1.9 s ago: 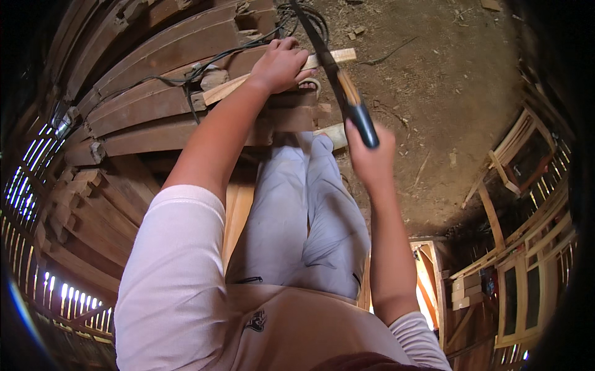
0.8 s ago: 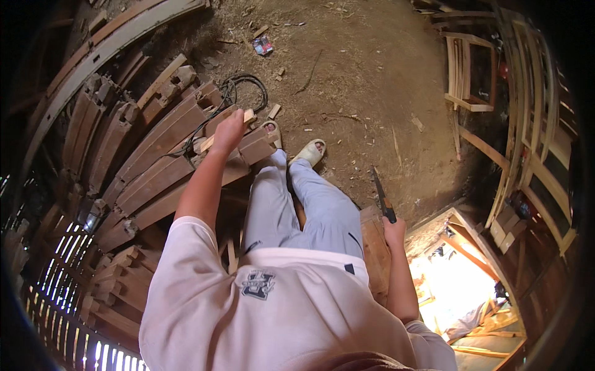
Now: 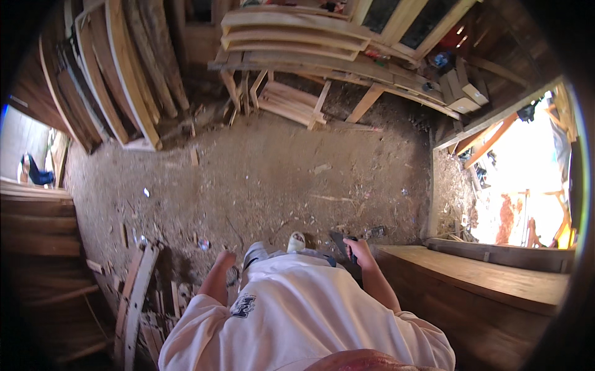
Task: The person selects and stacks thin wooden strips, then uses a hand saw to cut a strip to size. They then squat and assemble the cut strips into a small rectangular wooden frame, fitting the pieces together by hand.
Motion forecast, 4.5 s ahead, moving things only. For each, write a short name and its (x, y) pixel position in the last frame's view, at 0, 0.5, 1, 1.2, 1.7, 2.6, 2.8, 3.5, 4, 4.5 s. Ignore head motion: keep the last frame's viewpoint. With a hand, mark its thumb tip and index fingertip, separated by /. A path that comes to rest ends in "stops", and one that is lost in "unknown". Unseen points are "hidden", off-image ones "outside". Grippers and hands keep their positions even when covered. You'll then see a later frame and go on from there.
hand saw with black handle: (344, 245) (365, 177) (393, 94) (390, 72) (384, 78) hidden hidden hidden hidden hidden
short pale wooden strip: (219, 233) (225, 186) (258, 129) (246, 157) (258, 177) (314, 125) (312, 125) (302, 124) stops
left hand: (236, 260)/(231, 260) (226, 196)/(224, 196) (258, 133)/(254, 134) (250, 158)/(246, 160) (264, 180)/(258, 180) (322, 116)/(322, 115) (318, 122)/(318, 115) (310, 116)/(307, 111) (309, 115)/(306, 110) (309, 123)/(310, 115)
right hand: (345, 239)/(348, 247) (363, 173)/(365, 171) (364, 101)/(373, 100) (365, 81)/(373, 80) (357, 78)/(360, 77) (321, 129)/(315, 133) (313, 127)/(311, 128) (303, 127)/(300, 132) stops

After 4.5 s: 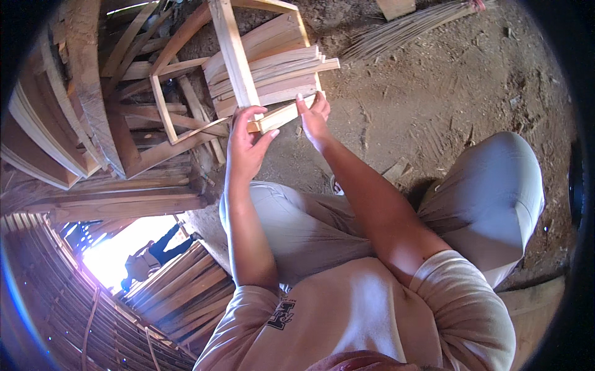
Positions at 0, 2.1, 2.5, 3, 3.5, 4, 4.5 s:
short pale wooden strip: (286, 113) (290, 111) (286, 112) (283, 111) (284, 109) (263, 105) (267, 105)
left hand: (277, 132)/(263, 110) (204, 158)/(210, 156) (243, 131)/(224, 111) (273, 123)/(244, 94) (262, 119)/(239, 97) (228, 105)/(211, 87) (231, 103)/(210, 86)
right hand: (295, 98)/(319, 91) (298, 95)/(310, 90) (297, 96)/(311, 90) (296, 93)/(311, 88) (298, 96)/(320, 94) (306, 102)/(307, 100) (308, 102)/(305, 103)

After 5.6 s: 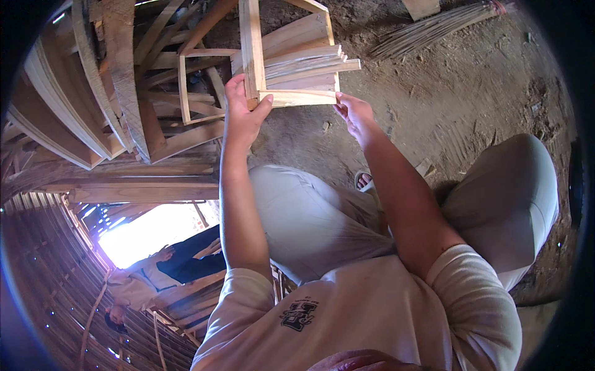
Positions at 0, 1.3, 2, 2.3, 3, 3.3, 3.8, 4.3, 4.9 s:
short pale wooden strip: (298, 97) (304, 98) (306, 98) (307, 98) (305, 100) (308, 100) (308, 100) (309, 100) (310, 90)
left hand: (271, 97)/(246, 75) (274, 98)/(249, 77) (276, 99)/(250, 79) (275, 97)/(251, 79) (276, 100)/(258, 74) stops
right hand: (339, 94)/(336, 95) (333, 106)/(333, 96) (333, 106)/(335, 95) (335, 105)/(336, 95) (335, 106)/(335, 95) (335, 106)/(336, 95) (336, 106)/(337, 95) (336, 105)/(337, 96) (339, 98)/(341, 86)

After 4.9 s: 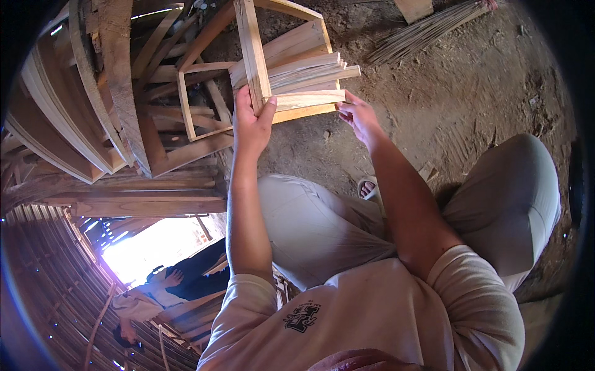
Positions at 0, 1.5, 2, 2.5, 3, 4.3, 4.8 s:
left hand: (273, 98)/(256, 84) (272, 99)/(265, 80) (274, 103)/(266, 81) (272, 100)/(267, 81) (274, 101)/(268, 82) (294, 111)/(267, 90) (293, 110)/(268, 92)

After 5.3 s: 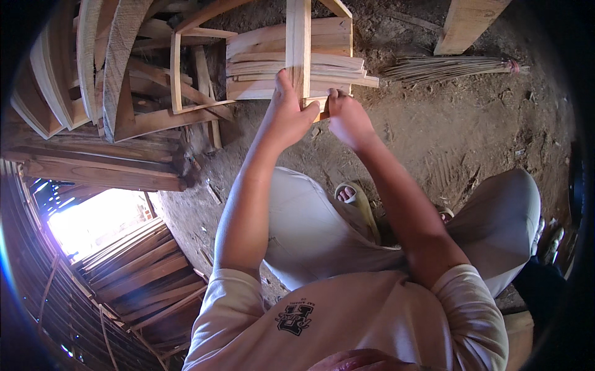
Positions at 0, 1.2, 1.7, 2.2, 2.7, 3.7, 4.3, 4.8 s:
short pale wooden strip: (318, 104) (337, 89) (328, 85) (327, 91) (323, 92) (319, 92) (321, 93) (344, 45)
left hand: (317, 102)/(280, 72) (301, 101)/(300, 71) (310, 111)/(302, 70) (310, 107)/(304, 70) (307, 105)/(304, 70) (299, 83)/(299, 68) stops
right hand: (336, 112)/(336, 100) (347, 104)/(344, 97) (345, 94)/(341, 89) (341, 95)/(340, 88) (337, 99)/(337, 93) (337, 99)/(336, 82) (339, 100)/(336, 89) (359, 60)/(353, 48)

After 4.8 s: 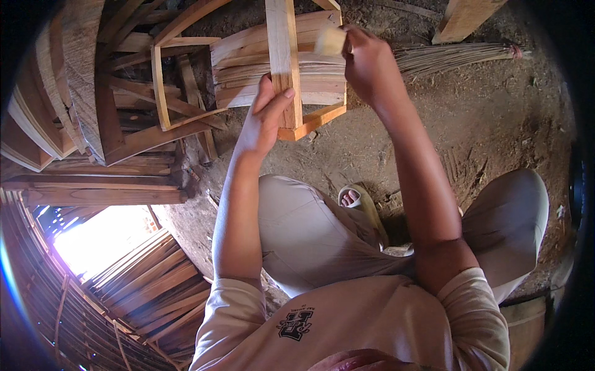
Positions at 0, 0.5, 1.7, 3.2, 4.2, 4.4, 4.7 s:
short pale wooden strip: (333, 41) (318, 72) (328, 81) (329, 126) (334, 102) stops
left hand: (287, 91)/(287, 75) (290, 90)/(289, 75) (293, 94)/(292, 76) (282, 115)/(297, 103) (291, 116)/(301, 104) stops
right hand: (351, 56)/(343, 43) (354, 78)/(344, 57) (379, 85)/(363, 67) (374, 133)/(366, 111) (384, 115)/(372, 94) stops

